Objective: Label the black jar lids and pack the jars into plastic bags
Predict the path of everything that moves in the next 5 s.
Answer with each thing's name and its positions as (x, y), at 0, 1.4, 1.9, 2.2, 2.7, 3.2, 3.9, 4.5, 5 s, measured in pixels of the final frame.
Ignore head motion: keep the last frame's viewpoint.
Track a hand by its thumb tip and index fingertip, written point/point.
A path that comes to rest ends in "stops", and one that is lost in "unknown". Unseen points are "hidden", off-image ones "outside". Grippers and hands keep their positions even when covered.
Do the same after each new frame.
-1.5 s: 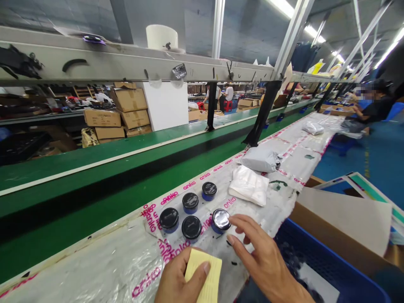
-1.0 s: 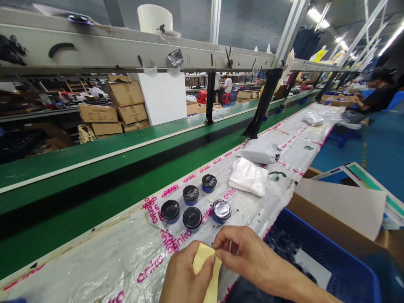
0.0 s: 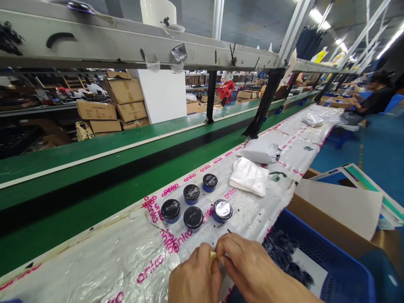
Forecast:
right hand: (225, 257)/(219, 265) (224, 202)/(231, 207) (225, 204)/(227, 207) (228, 205)/(227, 207) stops

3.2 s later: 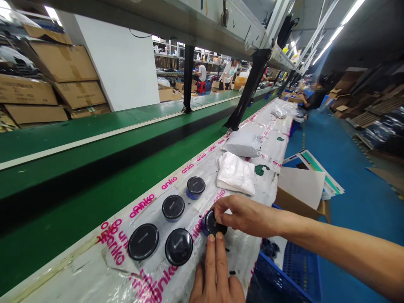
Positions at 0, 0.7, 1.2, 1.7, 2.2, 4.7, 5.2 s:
blue jar with black lid: (215, 223) (215, 223) (215, 223) (215, 223) (215, 223) (225, 228) (225, 228)
right hand: (222, 221)/(222, 226) (222, 219)/(221, 225) (224, 220)/(223, 225) (223, 219)/(223, 225) (223, 219)/(220, 224) (226, 232)/(233, 205) (225, 233)/(231, 208)

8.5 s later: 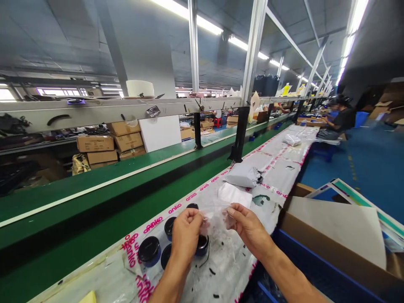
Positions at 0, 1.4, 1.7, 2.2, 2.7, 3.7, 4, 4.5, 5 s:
blue jar with black lid: (201, 245) (201, 245) (201, 245) (201, 245) (201, 245) (201, 245) (201, 245) (200, 241) (209, 242)
clear plastic bag: (215, 217) (151, 274) (169, 256) (165, 247) (159, 247) (197, 219) (199, 236) (200, 240) (208, 237)
clear plastic bag: hidden hidden hidden (165, 228) (108, 244) stops
left hand: (202, 211)/(200, 214) (171, 270)/(166, 262) (155, 247)/(159, 251) (157, 242)/(155, 226) (146, 238)/(150, 242) (184, 223)/(189, 223) (185, 239)/(189, 240) (190, 253)/(191, 254) (195, 250)/(198, 253)
right hand: (229, 209)/(229, 211) (159, 261)/(165, 247) (178, 241)/(176, 234) (181, 241)/(179, 230) (186, 232)/(181, 239) (209, 216)/(208, 219) (214, 234)/(210, 236) (214, 248)/(213, 249) (218, 234)/(220, 240)

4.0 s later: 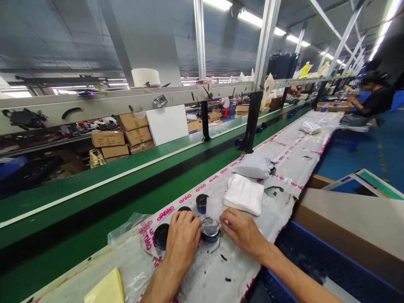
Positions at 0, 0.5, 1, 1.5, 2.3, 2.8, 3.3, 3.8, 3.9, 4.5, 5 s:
blue jar with black lid: (210, 230) (211, 228) (221, 229) (221, 225) (215, 225) (218, 219) (215, 185) stops
clear plastic bag: (210, 224) (212, 228) (219, 225) (222, 223) (214, 225) (218, 218) (214, 182) stops
clear plastic bag: (126, 229) (126, 229) (126, 229) (126, 229) (126, 229) (132, 228) (125, 231) (165, 210) (165, 208) (184, 237) (194, 240)
left hand: (196, 226)/(201, 227) (202, 239)/(202, 240) (206, 237)/(210, 239) (211, 231)/(213, 234) (180, 215)/(180, 220) (125, 233)/(120, 227) (121, 220)/(119, 216) (157, 209)/(153, 216) (157, 210)/(153, 218) (184, 239)/(182, 244) (192, 240)/(190, 247)
right hand: (225, 222)/(221, 224) (225, 235)/(224, 236) (229, 222)/(231, 228) (234, 229)/(234, 233) (221, 230)/(222, 233) (219, 212)/(225, 215) (212, 177)/(217, 178) (178, 226)/(169, 232) (175, 227)/(169, 228) (175, 228)/(184, 238) (181, 225)/(190, 241)

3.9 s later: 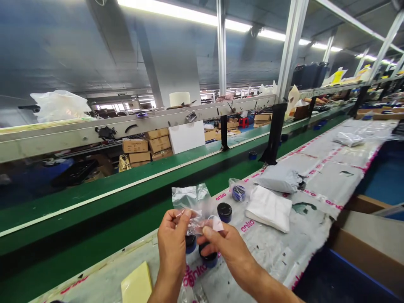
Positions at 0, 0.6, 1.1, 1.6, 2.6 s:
clear plastic bag: (195, 208) (214, 236) (222, 241) (211, 235) (224, 204)
left hand: (189, 210)/(183, 216) (214, 238)/(210, 243) (222, 240)/(218, 248) (200, 229)/(202, 236) (217, 212)/(215, 211)
right hand: (206, 226)/(197, 227) (207, 227)/(212, 238) (210, 225)/(217, 242) (219, 235)/(228, 242) (235, 208)/(235, 212)

